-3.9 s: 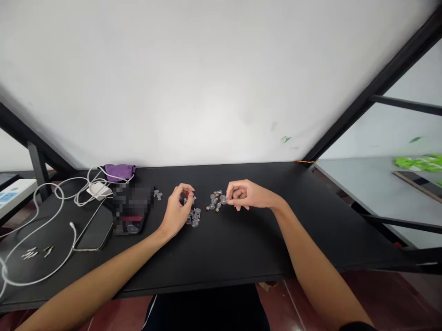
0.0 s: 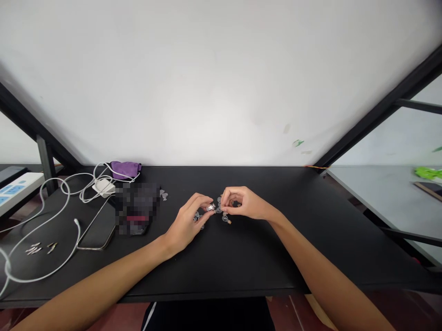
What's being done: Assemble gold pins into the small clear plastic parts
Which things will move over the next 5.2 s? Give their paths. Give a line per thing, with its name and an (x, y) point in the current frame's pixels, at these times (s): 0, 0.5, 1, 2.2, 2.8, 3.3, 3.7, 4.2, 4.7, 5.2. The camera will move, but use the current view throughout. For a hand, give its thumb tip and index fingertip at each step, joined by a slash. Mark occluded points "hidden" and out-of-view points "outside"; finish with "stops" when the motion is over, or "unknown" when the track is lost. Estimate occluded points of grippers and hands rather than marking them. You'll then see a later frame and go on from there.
small clear plastic part: (211, 208) (214, 210) (214, 212) (215, 210) (216, 211) (227, 211) (231, 219) (230, 219) (229, 212) (229, 212)
small gold pin: (221, 209) (218, 210) (217, 213) (217, 210) (219, 211) (230, 211) (231, 215) (230, 215) hidden hidden
small clear plastic part: hidden hidden hidden hidden hidden hidden hidden hidden (204, 226) (217, 221)
left hand: (213, 213)/(214, 204) (213, 213)/(214, 208) (214, 217)/(215, 210) (214, 212)/(215, 209) (220, 218)/(221, 208) (210, 222)/(211, 218) (210, 230)/(211, 219) (209, 231)/(204, 226) (206, 229)/(201, 226) (219, 223)/(220, 219)
right hand: (222, 213)/(226, 207) (219, 214)/(220, 209) (219, 213)/(222, 213) (218, 211)/(219, 208) (223, 213)/(221, 211) (232, 211)/(232, 210) (231, 216)/(232, 217) (230, 217)/(231, 218) (232, 194)/(234, 197) (238, 206)/(242, 206)

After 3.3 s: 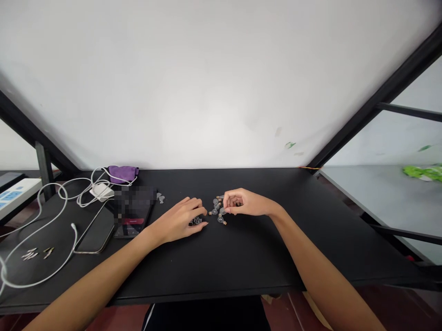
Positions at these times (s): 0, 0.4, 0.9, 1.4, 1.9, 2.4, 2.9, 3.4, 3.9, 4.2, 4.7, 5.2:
small clear plastic part: hidden hidden hidden (200, 226) (212, 221) (213, 216) (209, 212) (210, 213) (210, 214) stops
small gold pin: hidden hidden hidden hidden (232, 208) (233, 199) (219, 206) (214, 213) (213, 214) (213, 215) stops
left hand: (206, 222)/(206, 218) (206, 229)/(206, 219) (205, 231)/(200, 227) (202, 229)/(197, 226) (214, 222)/(215, 219) (213, 219)/(214, 215) (210, 215)/(209, 211) (211, 218)/(208, 213) (213, 222)/(209, 216) stops
right hand: (226, 211)/(226, 210) (225, 215)/(227, 217) (224, 216)/(226, 218) (227, 194)/(229, 197) (233, 207)/(237, 206) (232, 200)/(236, 203) (220, 207)/(221, 207) (217, 215)/(217, 213) (215, 214)/(216, 213) (215, 214)/(215, 214) (215, 217)/(211, 222) (212, 216)/(210, 221)

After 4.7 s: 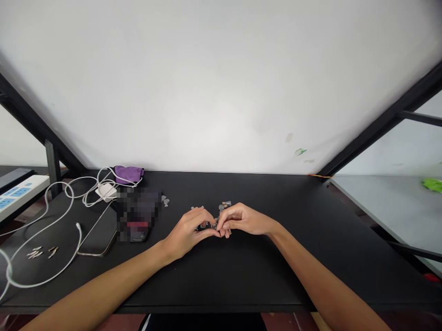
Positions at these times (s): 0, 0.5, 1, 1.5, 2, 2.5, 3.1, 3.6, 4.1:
small clear plastic part: (216, 226) (215, 226) (228, 203) hidden hidden hidden hidden hidden hidden
small gold pin: (218, 228) (217, 227) (230, 204) hidden hidden hidden hidden hidden hidden
small clear plastic part: hidden hidden hidden hidden (205, 225) (214, 230) stops
left hand: (220, 237)/(215, 228) (220, 235)/(213, 226) (212, 232)/(208, 218) (206, 228)/(209, 223) (206, 226)/(211, 225) (214, 232)/(219, 230) stops
right hand: (222, 227)/(217, 231) (219, 225)/(216, 230) (232, 203)/(229, 205) (228, 212)/(230, 210) (226, 211)/(228, 213) (224, 211)/(225, 212) (234, 202)/(238, 207) (235, 218)/(241, 217) (236, 219)/(244, 218)

